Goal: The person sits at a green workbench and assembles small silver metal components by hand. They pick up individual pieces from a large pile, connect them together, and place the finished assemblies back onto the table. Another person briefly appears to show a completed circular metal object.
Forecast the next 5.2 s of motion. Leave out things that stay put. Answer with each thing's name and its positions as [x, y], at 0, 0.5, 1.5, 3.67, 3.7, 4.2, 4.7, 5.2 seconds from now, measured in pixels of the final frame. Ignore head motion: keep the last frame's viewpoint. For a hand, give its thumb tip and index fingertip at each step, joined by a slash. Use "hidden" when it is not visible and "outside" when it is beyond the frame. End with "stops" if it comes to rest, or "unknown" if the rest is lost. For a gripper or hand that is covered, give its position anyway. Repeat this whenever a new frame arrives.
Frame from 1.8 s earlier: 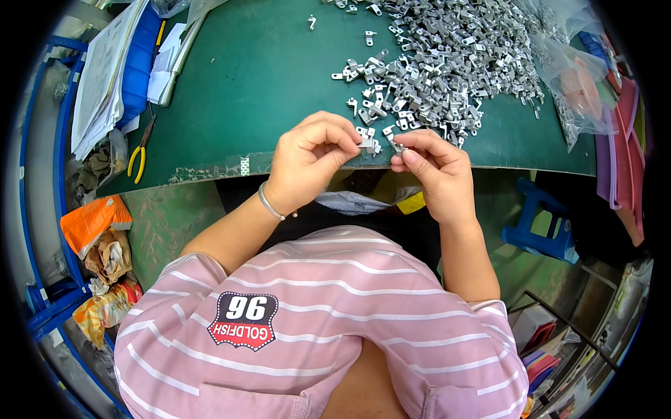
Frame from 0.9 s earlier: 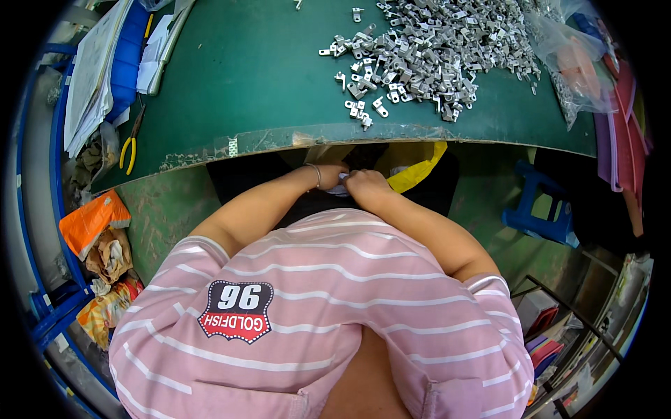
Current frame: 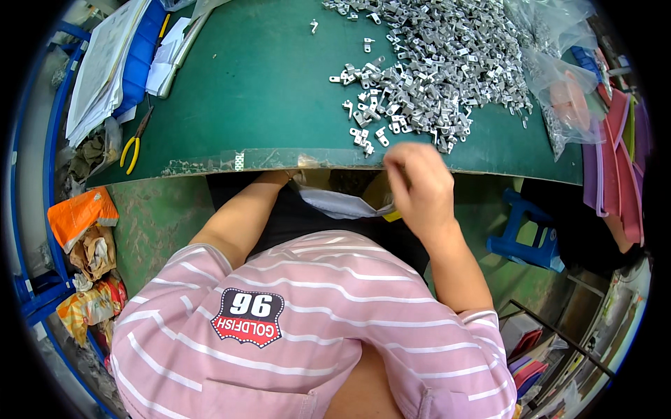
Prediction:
small silver bracket: hidden hidden hidden hidden hidden [358, 98] outside hidden
handful of silver brackets: hidden hidden hidden [430, 147] [432, 149] [411, 127] [394, 110] [428, 136]
left hand: [316, 136]/[310, 127] [358, 193]/[357, 192] [341, 145]/[345, 129] [362, 95]/[354, 92] [364, 94]/[356, 90] [350, 88]/[352, 93] outside [327, 44]/[328, 43]
right hand: [393, 162]/[395, 158] [396, 155]/[404, 152] [368, 139]/[377, 136] [429, 140]/[425, 137] [440, 138]/[434, 138] [377, 122]/[390, 125] [401, 114]/[393, 111] [440, 139]/[428, 134]

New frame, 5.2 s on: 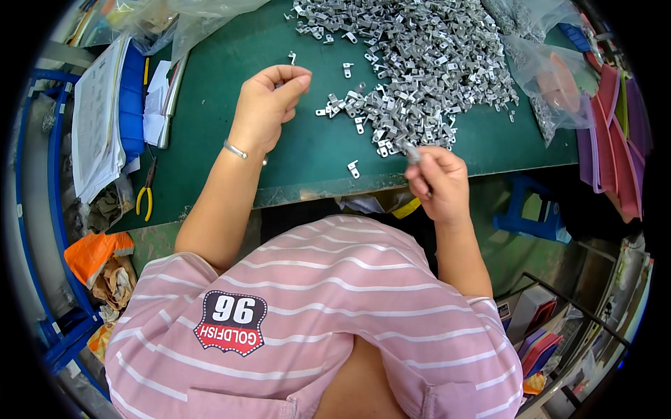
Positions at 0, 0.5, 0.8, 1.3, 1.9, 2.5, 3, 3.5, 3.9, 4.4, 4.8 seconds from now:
small silver bracket: [292, 58] [292, 58] [292, 58] [292, 58] [292, 58] [292, 58] [319, 64] hidden hidden hidden hidden
handful of silver brackets: hidden hidden [340, 127] [350, 135] [303, 101] [263, 76] [296, 66] [297, 81] [316, 43] [316, 66] [345, 65]
handful of silver brackets: [413, 156] [421, 158] [426, 159] [435, 161] hidden hidden hidden [467, 108] hidden hidden hidden
left hand: [307, 78]/[307, 75] [335, 129]/[331, 117] [337, 132]/[340, 126] [331, 129]/[350, 127] [332, 107]/[331, 94] [272, 48]/[276, 56] [313, 68]/[309, 67] [303, 49]/[314, 61] [335, 50]/[325, 48] [334, 49]/[333, 53] [353, 72]/[338, 66]
right hand: [424, 157]/[413, 153] [403, 129]/[411, 129] [410, 138]/[410, 134] [451, 157]/[452, 146] [415, 115]/[418, 108] [389, 74]/[389, 80] [371, 80]/[365, 81] [465, 78]/[459, 80] [430, 90]/[432, 83] [443, 94]/[438, 87] [434, 94]/[434, 88]

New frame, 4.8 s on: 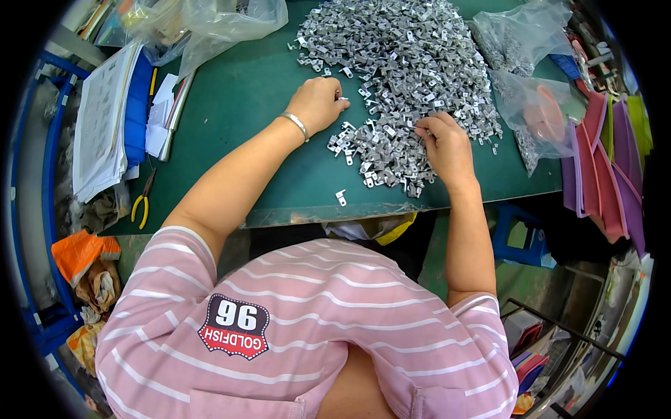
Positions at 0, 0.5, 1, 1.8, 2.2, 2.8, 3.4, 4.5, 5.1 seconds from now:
round silver openwork pendant: hidden hidden hidden hidden hidden hidden [258, 148] [311, 155] [312, 158]
handful of silver brackets: [341, 98] [352, 129] [347, 257] hidden hidden hidden hidden hidden hidden
handful of silver brackets: hidden [439, 176] [394, 250] hidden hidden hidden hidden hidden hidden
left hand: [347, 105]/[334, 98] [368, 136]/[379, 124] [372, 242]/[374, 248] [348, 195]/[345, 183] [357, 194]/[357, 191] [248, 133]/[276, 130] [233, 143]/[235, 137] unknown
right hand: [421, 130]/[422, 124] [439, 149]/[428, 148] [385, 229]/[380, 238] [412, 199]/[425, 176] [393, 197]/[398, 184] [379, 176]/[381, 168] [276, 137]/[268, 139] [324, 160]/[319, 155] [326, 162]/[321, 161]

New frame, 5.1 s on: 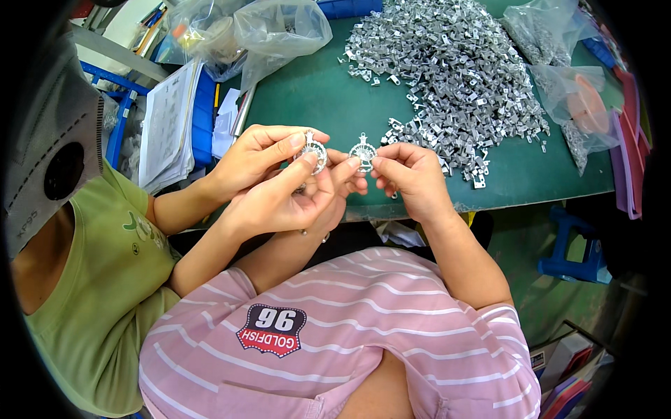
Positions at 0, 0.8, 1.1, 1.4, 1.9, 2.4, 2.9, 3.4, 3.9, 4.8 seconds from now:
round silver openwork pendant: [363, 156] [361, 155] [366, 156] [365, 157] [365, 162] [367, 162] [323, 119] hidden hidden hidden
left hand: [350, 160]/[353, 159] [347, 159]/[347, 155] [355, 161]/[354, 152] [355, 163]/[353, 153] [313, 152]/[319, 155] [304, 169]/[310, 178] [289, 130]/[299, 134] [250, 112]/[260, 107] [391, 192]/[394, 179] [393, 201]/[394, 181]
right hand: [376, 159]/[372, 160] [399, 153]/[388, 156] [386, 163]/[379, 163] [380, 167]/[375, 166] [384, 172]/[384, 162] [379, 179]/[380, 154] [391, 175]/[389, 157] [392, 139]/[385, 116] [415, 186]/[416, 175] [408, 195]/[409, 186]

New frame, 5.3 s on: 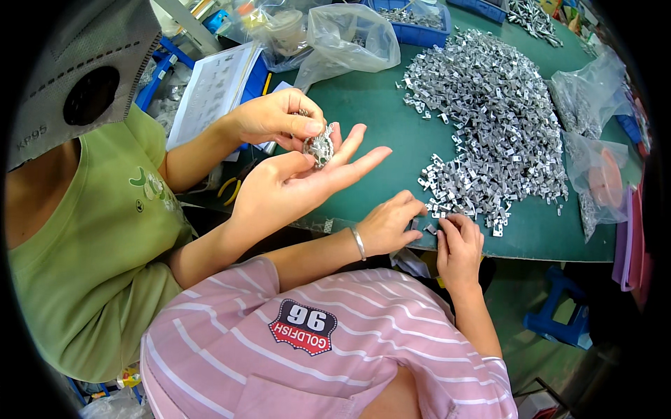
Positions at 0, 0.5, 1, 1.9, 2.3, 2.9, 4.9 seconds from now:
left hand: [418, 234]/[423, 214] [418, 235]/[423, 216] [416, 236]/[422, 217] [409, 219]/[416, 211] [410, 231]/[418, 213] [414, 231]/[415, 218] [437, 208]/[438, 200]
right hand: [444, 233]/[445, 221] [455, 236]/[459, 222] [458, 234]/[461, 223] [471, 236]/[470, 228] [454, 237]/[456, 229] [438, 234]/[444, 225] [461, 212]/[463, 201]

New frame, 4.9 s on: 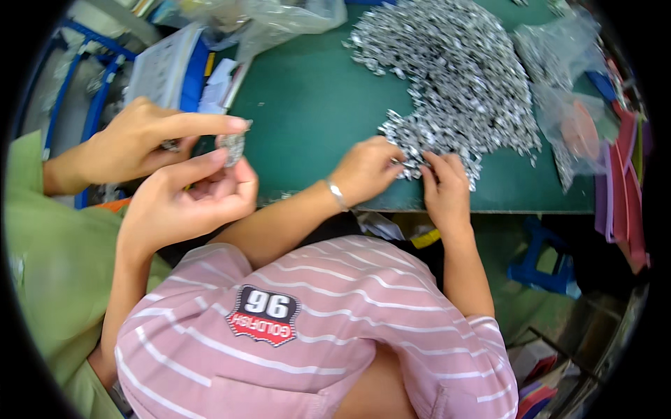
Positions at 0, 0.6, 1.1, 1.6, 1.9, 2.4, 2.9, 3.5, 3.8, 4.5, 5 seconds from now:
handful of silver brackets: hidden hidden [403, 166] [406, 171] hidden hidden hidden [382, 171] [368, 163] [384, 168] [395, 183]
handful of silver brackets: hidden hidden [420, 173] [422, 181] [462, 196] [453, 191] [445, 186] [436, 183] [432, 182] [447, 191] [440, 195]
left hand: [400, 168]/[400, 158] [407, 170]/[404, 167] [395, 158]/[396, 161] [390, 161]/[395, 168] [375, 141]/[375, 145] [385, 167]/[382, 160] [395, 165]/[397, 169] [390, 177]/[391, 167] [388, 173]/[389, 168] [403, 176]/[395, 169] [405, 175]/[410, 179]
right hand: [426, 169]/[428, 157] [433, 169]/[433, 166] [433, 173]/[427, 170] [437, 185]/[434, 181] [458, 175]/[455, 175] [433, 161]/[438, 157] [449, 173]/[443, 166] [434, 176]/[433, 167] [442, 178]/[443, 172] [431, 182]/[437, 178] [442, 187]/[431, 179]

